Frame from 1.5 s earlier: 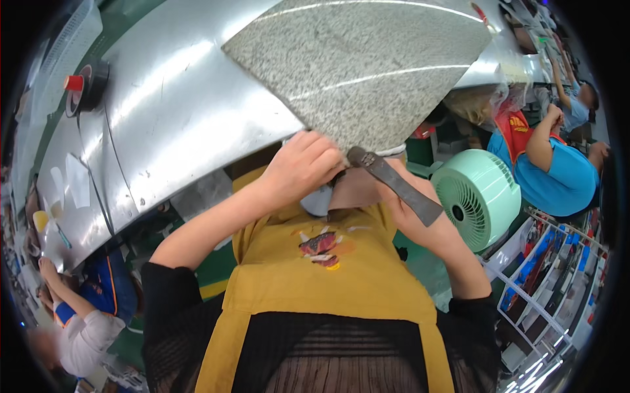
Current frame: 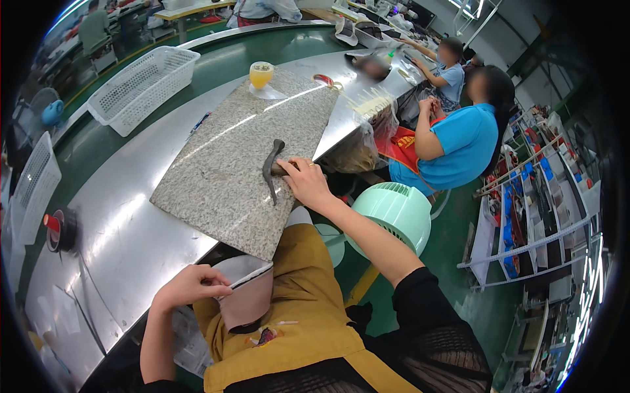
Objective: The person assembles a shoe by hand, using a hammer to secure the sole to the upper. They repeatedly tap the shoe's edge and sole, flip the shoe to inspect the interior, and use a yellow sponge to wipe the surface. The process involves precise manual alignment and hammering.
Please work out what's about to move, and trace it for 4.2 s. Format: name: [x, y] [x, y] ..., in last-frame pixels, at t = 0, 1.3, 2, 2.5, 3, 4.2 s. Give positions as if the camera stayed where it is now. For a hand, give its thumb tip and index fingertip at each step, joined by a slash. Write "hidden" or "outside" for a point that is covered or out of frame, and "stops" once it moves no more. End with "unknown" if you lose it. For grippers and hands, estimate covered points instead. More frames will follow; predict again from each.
cobbler's hammer: [275, 171] [270, 144] [269, 144] [270, 145] [274, 140] [274, 140]
brown fur-lined shoe upper: [243, 293] [207, 178] [200, 187] [190, 174] [191, 177] [180, 207]
left hand: [228, 290]/[226, 288] [238, 242]/[226, 206] [243, 234]/[235, 211] [210, 200]/[208, 192] [215, 207]/[209, 200] [119, 224]/[150, 216]
right hand: [286, 178]/[280, 161] [280, 154]/[278, 137] [279, 153]/[278, 137] [279, 154]/[278, 138] [265, 174]/[261, 153] [215, 258]/[219, 243]

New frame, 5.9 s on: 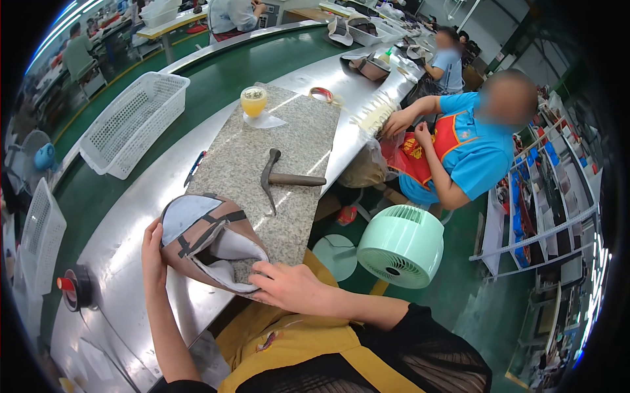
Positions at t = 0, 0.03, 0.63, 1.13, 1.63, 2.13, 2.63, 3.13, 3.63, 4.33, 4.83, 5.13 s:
brown fur-lined shoe upper: [212, 243] [212, 243] [211, 243] [213, 246] [207, 250] [217, 255] [217, 263] [216, 264] [219, 262] [220, 261] [224, 255] [226, 247]
left hand: [159, 228]/[162, 218] [159, 226]/[162, 218] [167, 217]/[163, 208] [173, 214]/[161, 202] [272, 290]/[251, 273] [262, 310]/[257, 304] [254, 324]/[244, 309] [252, 323]/[243, 310] [255, 322]/[245, 309] [256, 319]/[246, 307] [270, 304]/[253, 292] [243, 312]/[228, 292]
right hand: [257, 296]/[256, 282] [257, 296]/[257, 282] [260, 289]/[254, 277] [263, 306]/[250, 289] [273, 237]/[266, 224] [253, 227]/[241, 227] [240, 240]/[230, 221] [223, 230]/[216, 220] [231, 222]/[213, 215] [248, 228]/[227, 220] [274, 262]/[257, 267] [278, 250]/[262, 256]

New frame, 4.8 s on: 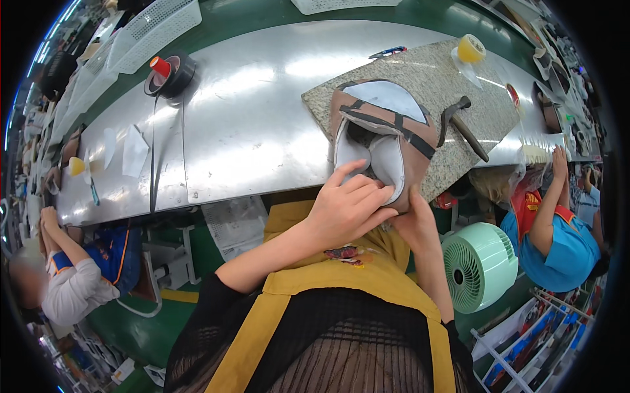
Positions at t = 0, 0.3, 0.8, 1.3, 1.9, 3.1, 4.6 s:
brown fur-lined shoe upper: [380, 140] [381, 135] [386, 129] [382, 137] [379, 136] [426, 122] [417, 153]
left hand: [388, 216]/[389, 192] [358, 202]/[367, 173] [387, 190]/[395, 171] [330, 166]/[340, 161] [346, 121]/[358, 116] [389, 100]/[397, 71] [417, 128]/[407, 119]
right hand: [413, 184]/[390, 174] [423, 177]/[405, 169] [450, 184]/[465, 163] [389, 195]/[394, 178] [405, 197]/[412, 187] [501, 75]/[478, 60] [449, 83]/[454, 95]

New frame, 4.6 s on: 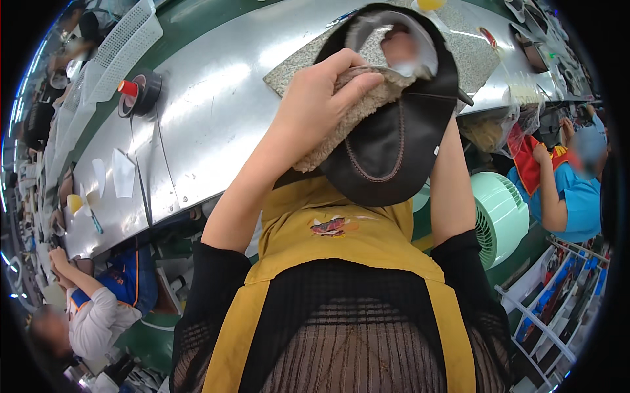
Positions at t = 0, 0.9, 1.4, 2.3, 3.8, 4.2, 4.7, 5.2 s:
cobbler's hammer: [464, 98] [464, 98] [426, 64] [396, 91] [394, 101] [414, 115] [423, 125] [406, 115]
brown fur-lined shoe upper: [386, 106] [351, 89] [352, 93] [343, 97] stops
left hand: [374, 79]/[363, 73] [332, 68]/[325, 53] [355, 132]/[374, 128] [347, 142]/[366, 135] [341, 144]/[355, 133] [341, 140]/[354, 133] stops
right hand: [404, 28]/[413, 39] [405, 113]/[414, 98] [439, 85]/[446, 71] [409, 137]/[408, 130] [406, 132]/[404, 121] [416, 145]/[413, 132] [419, 155]/[414, 149] [400, 142]/[404, 142]

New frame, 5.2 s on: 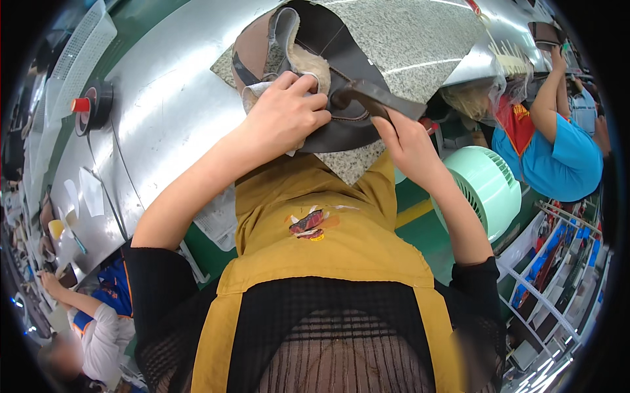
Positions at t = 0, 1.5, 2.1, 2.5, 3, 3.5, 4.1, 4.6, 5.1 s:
cobbler's hammer: [376, 101] [407, 127] [400, 134] [380, 149] [407, 127] [383, 82] [351, 50] [410, 117] [406, 133]
left hand: [306, 123]/[322, 113] [329, 137]/[357, 123] [315, 143]/[337, 128] [310, 136]/[330, 124] [336, 138]/[360, 124] [340, 141]/[357, 123] [337, 140]/[359, 126] [304, 125]/[317, 111] [299, 129]/[310, 118]
right hand: [375, 122]/[380, 121] [409, 150]/[408, 143] [398, 155]/[396, 146] [376, 171]/[378, 143] [401, 150]/[404, 130] [385, 106]/[389, 94] [362, 82]/[365, 69] [406, 139]/[405, 130] [402, 160]/[402, 146]

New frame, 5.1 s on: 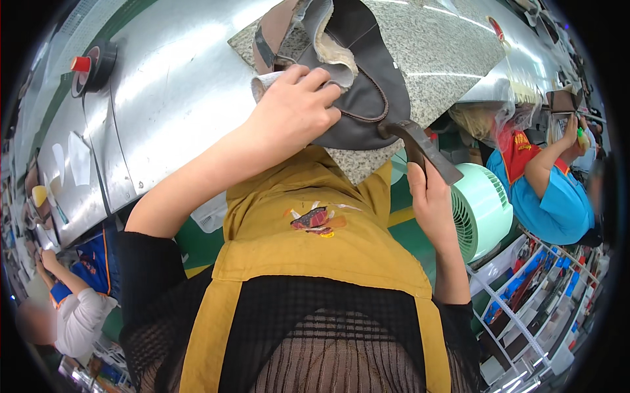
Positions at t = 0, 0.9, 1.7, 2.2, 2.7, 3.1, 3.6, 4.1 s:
cobbler's hammer: [417, 142] [376, 135] [403, 142] [408, 139] [402, 132] [419, 137] [411, 132] [422, 131]
left hand: [312, 120]/[325, 110] [313, 111]/[327, 104] [320, 100]/[329, 98] [322, 101]/[330, 98] [322, 101]/[330, 98] [323, 98]/[332, 97] stops
right hand: [410, 168]/[411, 154] [373, 157]/[370, 143] [395, 171]/[393, 151] [405, 170]/[404, 148] [400, 160]/[396, 139] [413, 164]/[410, 141] [408, 163]/[403, 140] [418, 158]/[417, 143]

